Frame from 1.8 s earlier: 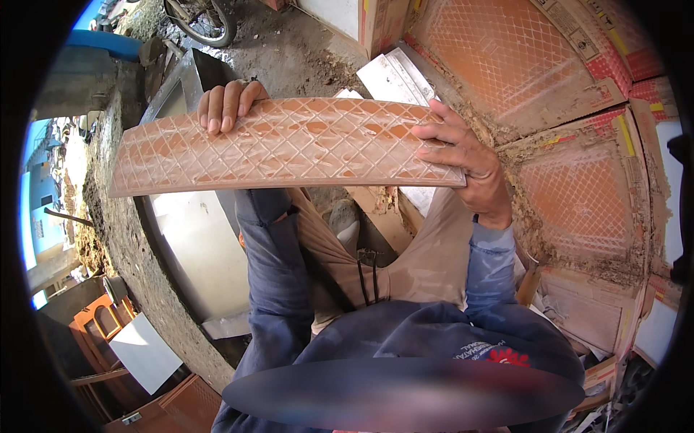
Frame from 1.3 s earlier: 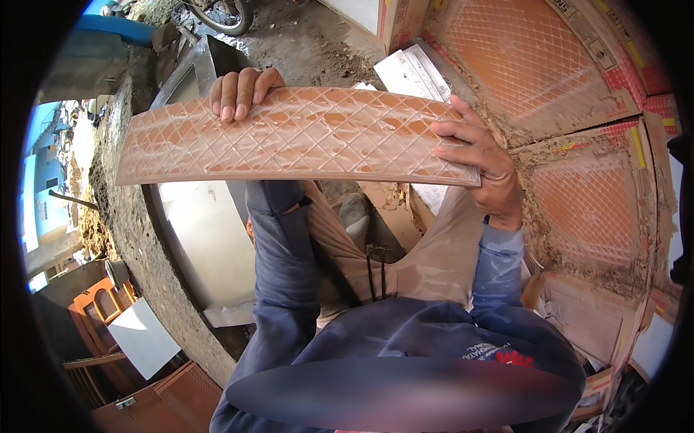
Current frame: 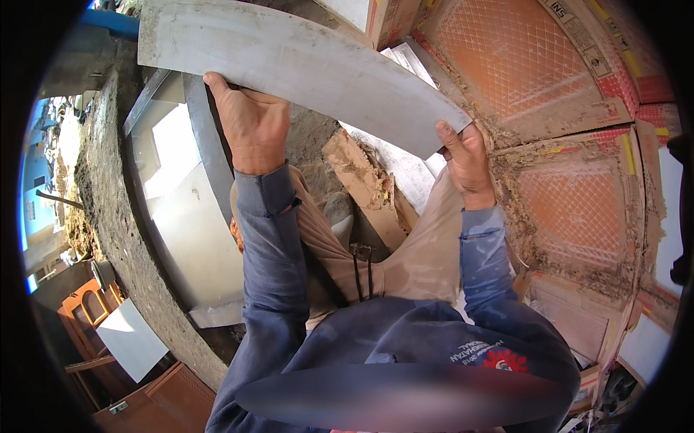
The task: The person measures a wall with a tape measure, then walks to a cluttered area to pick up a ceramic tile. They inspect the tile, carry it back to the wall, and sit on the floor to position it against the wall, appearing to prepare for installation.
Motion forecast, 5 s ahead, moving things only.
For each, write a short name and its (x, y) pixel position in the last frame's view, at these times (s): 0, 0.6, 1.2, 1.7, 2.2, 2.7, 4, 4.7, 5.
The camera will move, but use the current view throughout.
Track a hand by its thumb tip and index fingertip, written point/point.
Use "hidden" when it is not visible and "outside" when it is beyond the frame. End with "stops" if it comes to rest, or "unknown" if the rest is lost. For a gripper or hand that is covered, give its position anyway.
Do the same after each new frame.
long narrow ceramic tile: (314, 69) (298, 67) (283, 51) hidden hidden hidden hidden hidden outside
left hand: (206, 74)/(234, 42) (214, 80)/(245, 51) (216, 66)/(246, 39) (66, 134)/(95, 90) unknown
right hand: (442, 121)/(433, 107) (443, 128)/(436, 117) (457, 131)/(449, 119) unknown

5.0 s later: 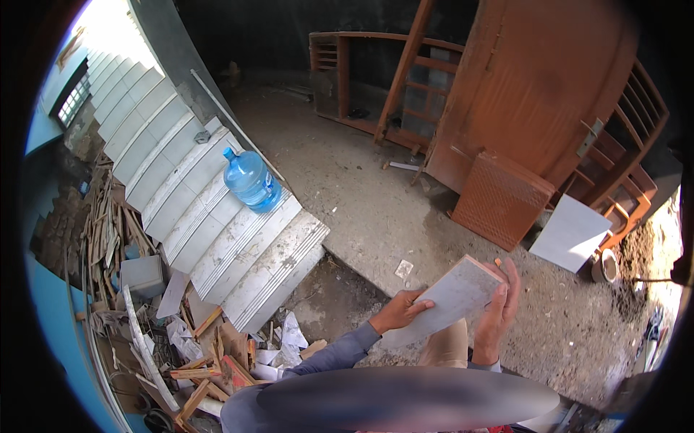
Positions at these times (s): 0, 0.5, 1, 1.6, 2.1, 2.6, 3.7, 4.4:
long narrow ceramic tile: (448, 299) (379, 111) (273, 80) (259, 58) (233, 58) (223, 59) (228, 107) (216, 97)
small gray-green stone: hidden hidden hidden hidden hidden hidden (291, 100) (235, 65)
left hand: (431, 303)/(434, 296) (364, 121)/(367, 130) (253, 57)/(268, 67) (250, 56)/(255, 64) (227, 57)/(231, 64) (219, 57)/(220, 64) (227, 105)/(225, 106) (214, 97)/(213, 99)
right hand: (504, 283)/(510, 258) (384, 100)/(402, 91) (320, 119)/(319, 106) (351, 105)/(357, 109) (283, 73)/(284, 76) (295, 87)/(296, 88) (287, 100)/(293, 99) (236, 64)/(234, 66)

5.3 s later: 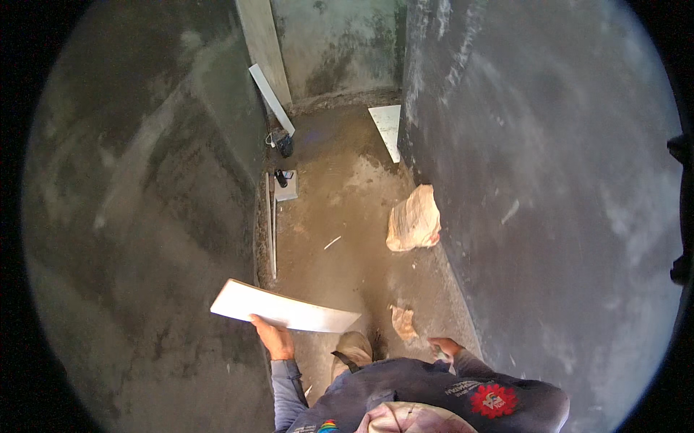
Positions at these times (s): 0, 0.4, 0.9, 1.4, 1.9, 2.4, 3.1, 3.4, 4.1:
long narrow ceramic tile: (284, 310) (300, 202) (311, 112) (323, 78) (337, 62) (359, 61) (375, 77) (371, 75) (369, 81)
small gray-green stone: (436, 350) (380, 214) (368, 135) (343, 90) (356, 76) (365, 66) (376, 80) (375, 84) (372, 89)
left hand: (249, 318)/(262, 305) (253, 206)/(272, 200) (289, 102)/(296, 106) (318, 73)/(318, 76) (336, 59)/(336, 64) (355, 57)/(358, 58) (367, 71)/(368, 71) (370, 66)/(373, 64) (368, 73)/(370, 73)
right hand: (429, 343)/(428, 347) (373, 198)/(369, 204) (365, 126)/(365, 133) (338, 91)/(343, 86) (347, 68)/(347, 64) (364, 66)/(366, 65) (374, 80)/(376, 80) (373, 83)/(374, 83) (370, 88)/(371, 89)

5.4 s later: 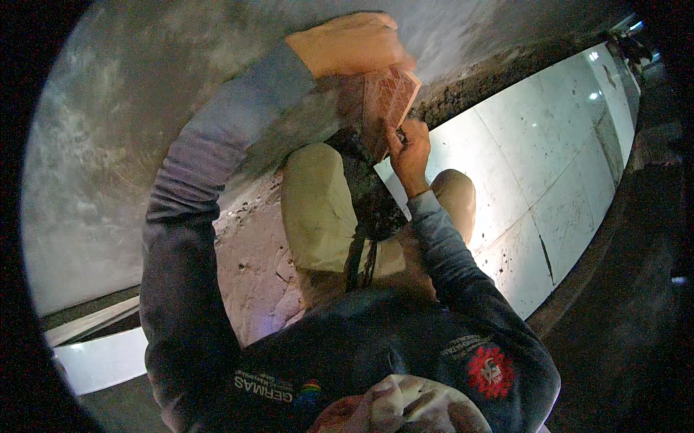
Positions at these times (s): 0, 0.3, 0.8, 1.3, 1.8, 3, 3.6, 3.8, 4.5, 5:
long narrow ceramic tile: (384, 110) (384, 108) (385, 112) (386, 114) (387, 115) (376, 131) stops
small gray-green stone: (401, 135) (402, 135) (422, 193) (424, 195) (422, 194) (400, 191) stops
left hand: (388, 74)/(395, 71) (389, 71)/(393, 69) (387, 71)/(395, 71) (387, 72)/(393, 73) (387, 77)/(396, 76) (356, 108)/(360, 88) (358, 105)/(363, 83) stops
right hand: (390, 126)/(395, 124) (389, 126)/(394, 122) (429, 168)/(417, 172) (434, 173)/(416, 173) (435, 174)/(416, 172) (402, 177)/(392, 174) stops

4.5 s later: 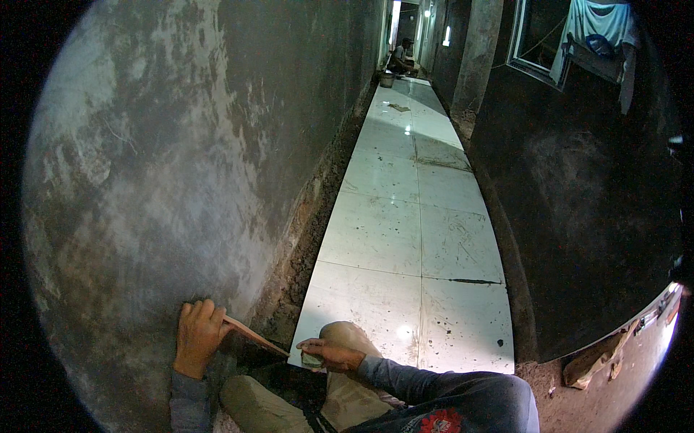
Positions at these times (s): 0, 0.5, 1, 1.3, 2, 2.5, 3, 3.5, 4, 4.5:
small gray-green stone: (311, 358) (311, 359) (310, 359) (310, 359) (319, 357) (312, 358) (314, 359) (313, 358) (317, 357) (347, 379)
left hand: (228, 327)/(220, 311) (230, 327)/(221, 313) (230, 329)/(221, 311) (230, 332)/(221, 310) (232, 332)/(220, 309) (234, 331)/(221, 309) (236, 332)/(222, 311) (236, 332)/(222, 311) (236, 331)/(222, 311) (241, 352)/(234, 341)
right hand: (304, 348)/(297, 350) (303, 348)/(297, 350) (304, 349)/(297, 351) (303, 349)/(296, 351) (314, 347)/(305, 348) (304, 345)/(297, 348) (306, 346)/(297, 346) (306, 346)/(299, 349) (309, 342)/(302, 348) (346, 374)/(329, 369)

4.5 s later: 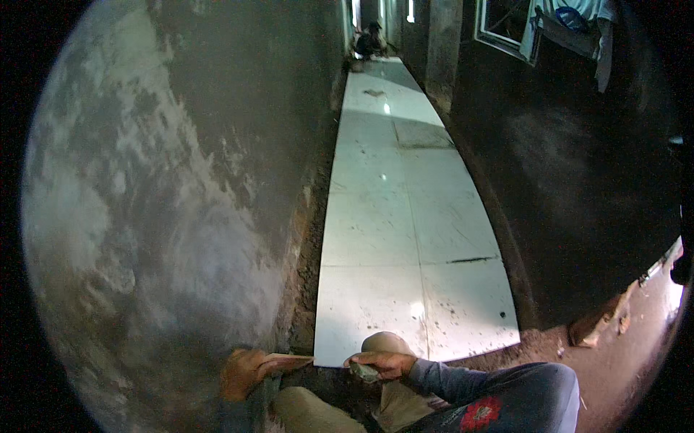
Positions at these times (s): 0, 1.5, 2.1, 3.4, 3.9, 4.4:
long narrow ceramic tile: (284, 360) (641, 344) (616, 360) (607, 373) (638, 331) (640, 317)
small gray-green stone: (363, 371) hidden (602, 389) outside hidden hidden
left hand: (275, 367)/(268, 359) (643, 348)/(638, 347) (617, 358)/(609, 354) (608, 363)/(607, 351) (640, 323)/(637, 315) (642, 308)/(639, 302)

